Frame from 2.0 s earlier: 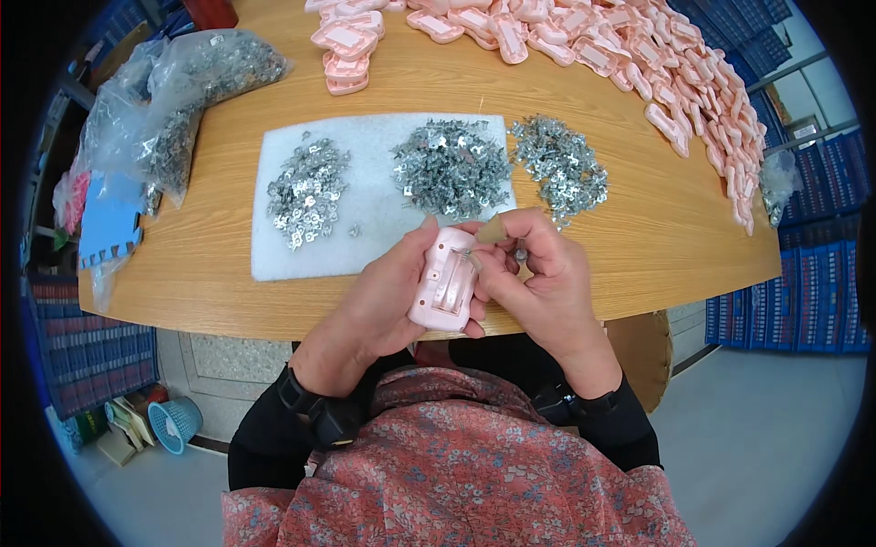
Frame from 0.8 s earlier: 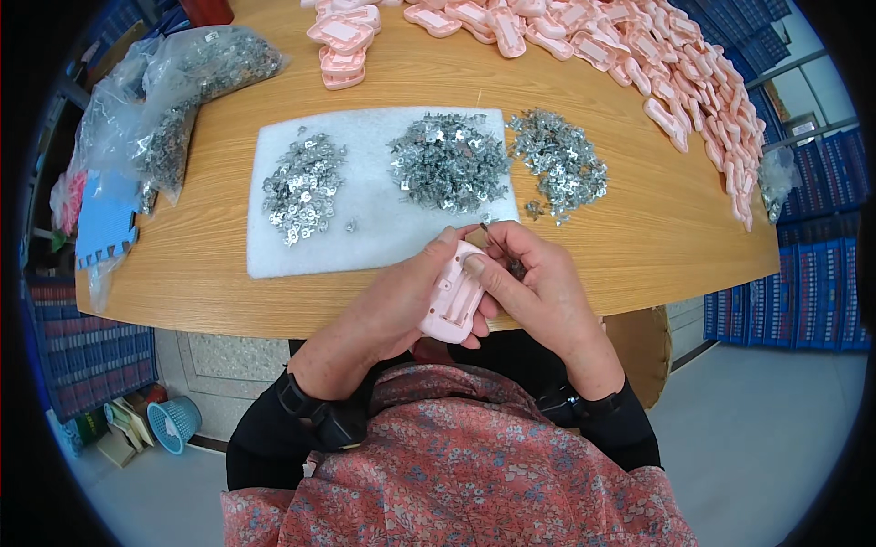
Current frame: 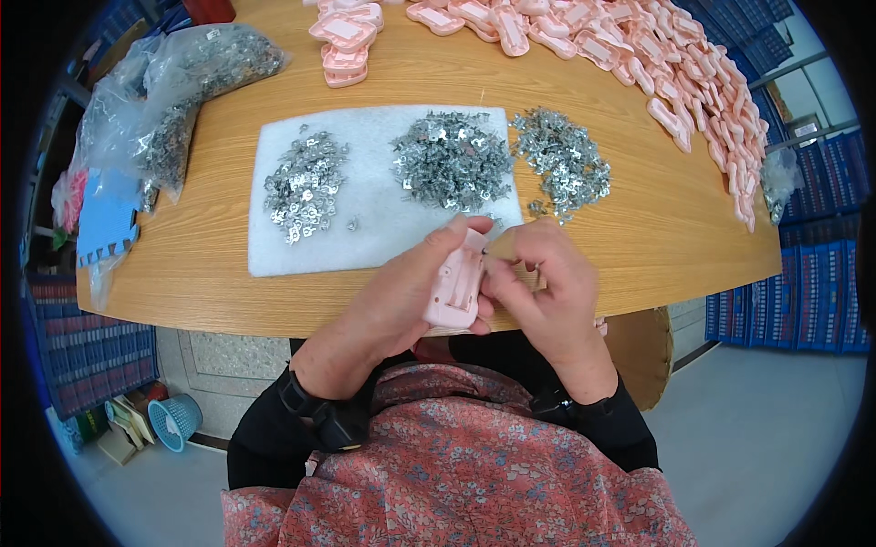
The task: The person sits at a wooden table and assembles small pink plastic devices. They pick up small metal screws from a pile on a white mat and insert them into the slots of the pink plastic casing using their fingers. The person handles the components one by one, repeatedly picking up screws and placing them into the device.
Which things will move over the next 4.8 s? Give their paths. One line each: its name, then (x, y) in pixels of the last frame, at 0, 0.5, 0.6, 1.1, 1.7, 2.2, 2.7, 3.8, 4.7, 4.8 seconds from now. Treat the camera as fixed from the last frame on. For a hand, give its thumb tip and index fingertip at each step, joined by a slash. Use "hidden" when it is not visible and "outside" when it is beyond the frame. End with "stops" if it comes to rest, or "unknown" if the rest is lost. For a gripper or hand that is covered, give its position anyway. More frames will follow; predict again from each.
pink plastic casing: (457, 280) (441, 256) (444, 257) (448, 274) (453, 284) (457, 285) (472, 299) (426, 289) (457, 279) (458, 278)
small thin screwdriver: (537, 276) (539, 263) (539, 250) (544, 239) (519, 258) (518, 271) (533, 242) (528, 258) (519, 288) (515, 285)
left hand: (459, 224)/(492, 228) (477, 257)/(475, 211) (478, 262)/(478, 213) (457, 241)/(484, 232) (441, 223)/(491, 236) (448, 227)/(486, 238) (459, 262)/(477, 231) (423, 252)/(472, 249) (441, 249)/(453, 211) (441, 253)/(451, 211)
right hand: (489, 266)/(505, 255) (495, 268)/(509, 251) (497, 267)/(506, 245) (499, 266)/(507, 238) (484, 260)/(496, 239) (490, 272)/(496, 246) (498, 261)/(498, 246) (483, 269)/(482, 240) (488, 300)/(496, 268) (484, 302)/(493, 269)

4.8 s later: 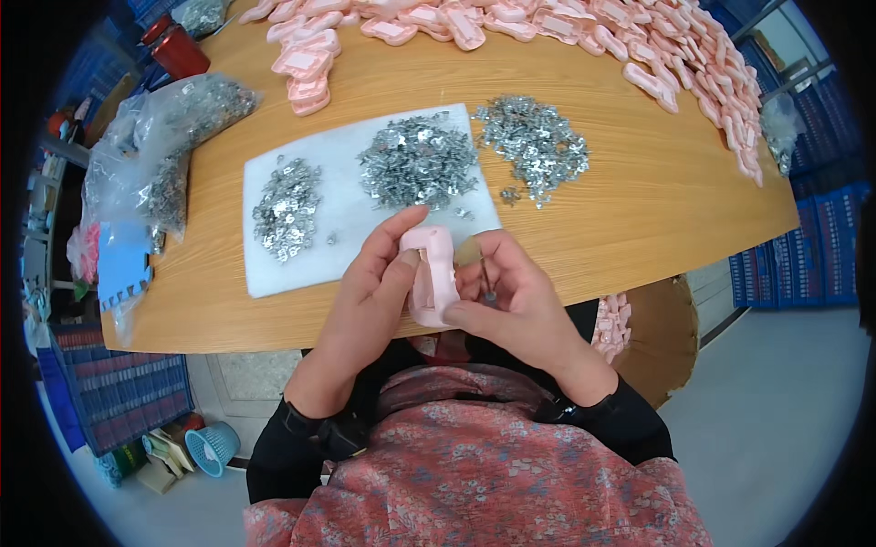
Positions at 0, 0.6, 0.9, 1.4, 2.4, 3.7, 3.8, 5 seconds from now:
pink plastic casing: (430, 276) (374, 282) (364, 286) (369, 291) (379, 336) (311, 272) (319, 271) (359, 287)
small thin screwdriver: (485, 275) (579, 226) (573, 218) (528, 206) (351, 234) (377, 232) (372, 209) (372, 247)
small metal contact plate: hidden hidden hidden hidden hidden (334, 256) (343, 261) (352, 261)
left hand: (411, 254)/(419, 213) (357, 259)/(388, 236) (354, 269)/(385, 236) (367, 279)/(400, 249) (385, 343)/(414, 309) (329, 261)/(330, 225) (340, 269)/(337, 229) (322, 244)/(375, 241)
right hand: (453, 296)/(461, 262) (545, 218)/(552, 200) (547, 213)/(550, 198) (514, 206)/(521, 191) (356, 243)/(349, 226) (348, 257)/(347, 234) (351, 256)/(352, 234) (363, 263)/(357, 244)

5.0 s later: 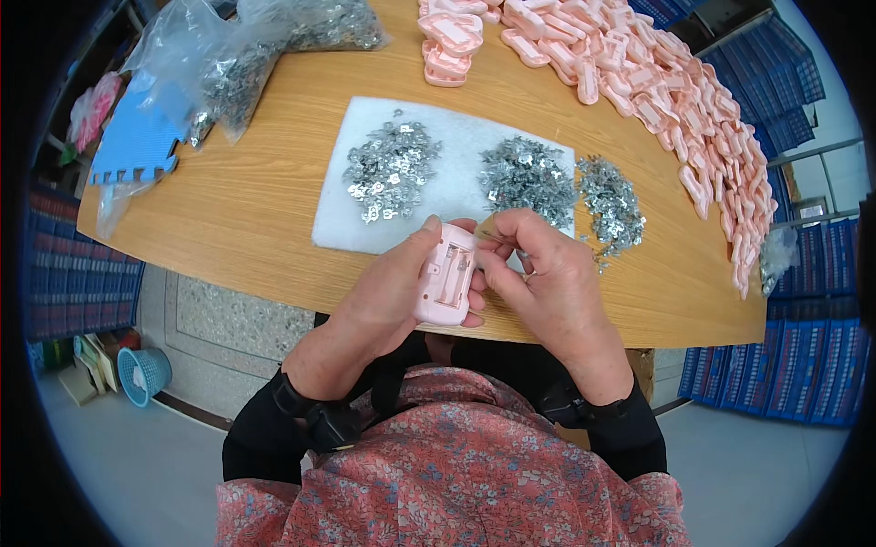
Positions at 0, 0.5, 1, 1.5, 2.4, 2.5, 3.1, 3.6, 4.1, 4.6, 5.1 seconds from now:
pink plastic casing: (448, 275) (422, 230) (394, 179) (373, 230) (438, 263) (440, 264) (473, 299) (434, 283) (434, 291) (461, 294) (467, 290)
small thin screwdriver: (504, 246) (533, 218) (534, 250) (480, 225) (489, 242) (505, 248) (527, 234) (536, 245) (520, 249) (549, 258) (552, 260)
small metal contact plate: (454, 248) (448, 233) (442, 217) (442, 217) (445, 235) (445, 237) hidden hidden hidden hidden hidden
left hand: (430, 219)/(476, 237) (478, 194)/(480, 173) (389, 133)/(415, 135) (343, 180)/(401, 178) (416, 208)/(464, 214) (417, 210)/(465, 216) (470, 271)/(481, 235) (460, 248)/(479, 260) (452, 249)/(486, 267) (478, 252)/(514, 273) (484, 249)/(519, 275)
right hand: (485, 256)/(490, 237) (517, 228)/(504, 230) (501, 241)/(503, 228) (457, 222)/(462, 206) (479, 256)/(484, 226) (486, 250)/(496, 224) (496, 255)/(490, 246) (498, 261)/(492, 240) (490, 269)/(489, 253) (511, 276)/(520, 267) (515, 275)/(519, 267)

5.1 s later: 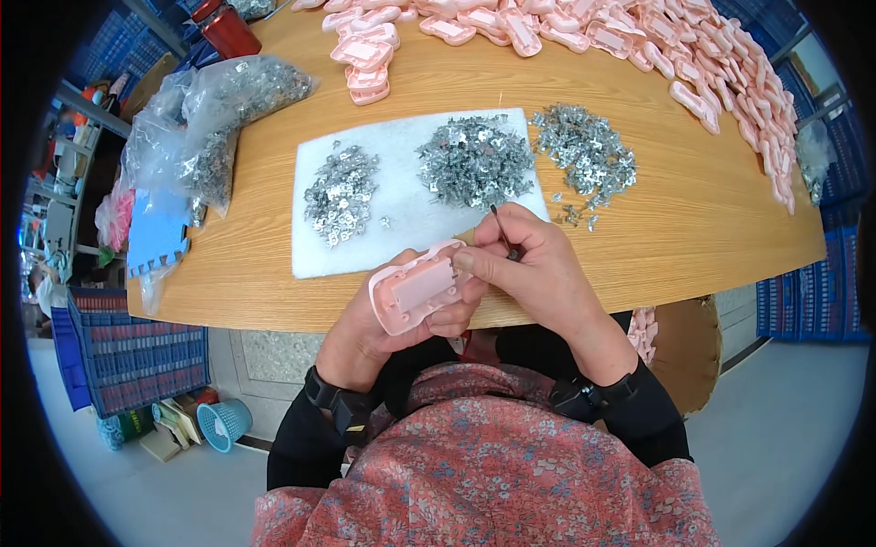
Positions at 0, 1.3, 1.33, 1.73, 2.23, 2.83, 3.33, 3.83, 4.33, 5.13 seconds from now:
pink plastic casing: (418, 287) (465, 297) (461, 293) (448, 285) (449, 280) (442, 283) (452, 280) (448, 261) (445, 257) (456, 276)
small thin screwdriver: (504, 234) (641, 248) (646, 229) (559, 188) (581, 236) (637, 224) (585, 240) (508, 263) (515, 249) (489, 243)
small metal contact plate: hidden hidden hidden hidden hidden hidden (597, 224) (487, 266) (489, 258) (465, 245)
left hand: (427, 244)/(469, 259) (466, 252)/(507, 264) (454, 241)/(501, 259) (429, 227)/(490, 244) (428, 220)/(492, 241) (418, 224)/(481, 240) (428, 218)/(492, 239) (481, 272)/(482, 217) (477, 267)/(473, 211) (426, 217)/(491, 231)
right hand: (462, 261)/(473, 251) (591, 252)/(599, 238) (610, 234)/(618, 226) (564, 199)/(572, 193) (574, 244)/(584, 236) (615, 219)/(619, 208) (604, 224)/(609, 215) (505, 269)/(509, 258) (505, 262)/(518, 250) (486, 255)/(492, 242)

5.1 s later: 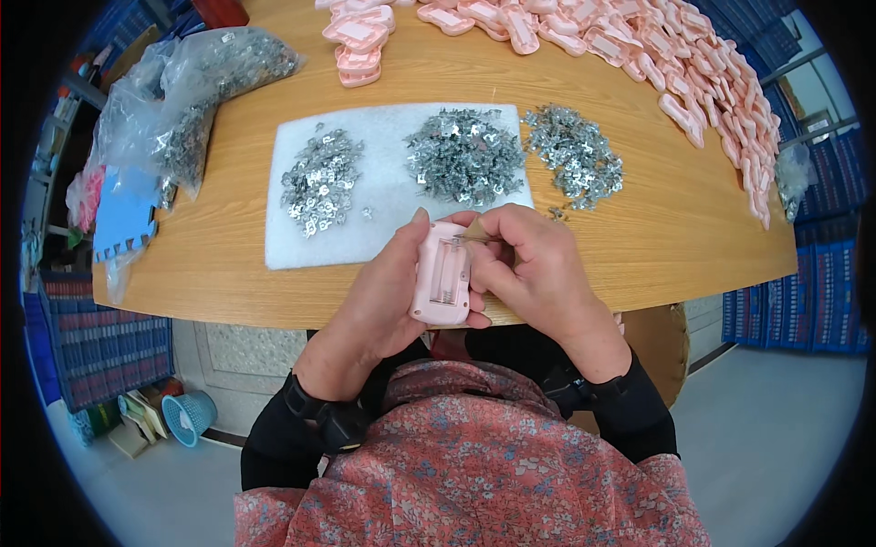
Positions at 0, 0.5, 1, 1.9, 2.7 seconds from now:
pink plastic casing: (442, 273) (453, 279) (463, 289) (473, 292) (423, 264)
small thin screwdriver: (479, 241) (475, 248) (503, 232) (543, 232) (470, 351)
left hand: (414, 210)/(479, 228) (433, 220)/(485, 231) (454, 226)/(492, 233) (463, 271)/(479, 248) (436, 229)/(460, 222)
right hand: (476, 253)/(483, 240) (475, 253)/(481, 241) (481, 254)/(467, 241) (517, 246)/(513, 230) (468, 321)/(472, 308)

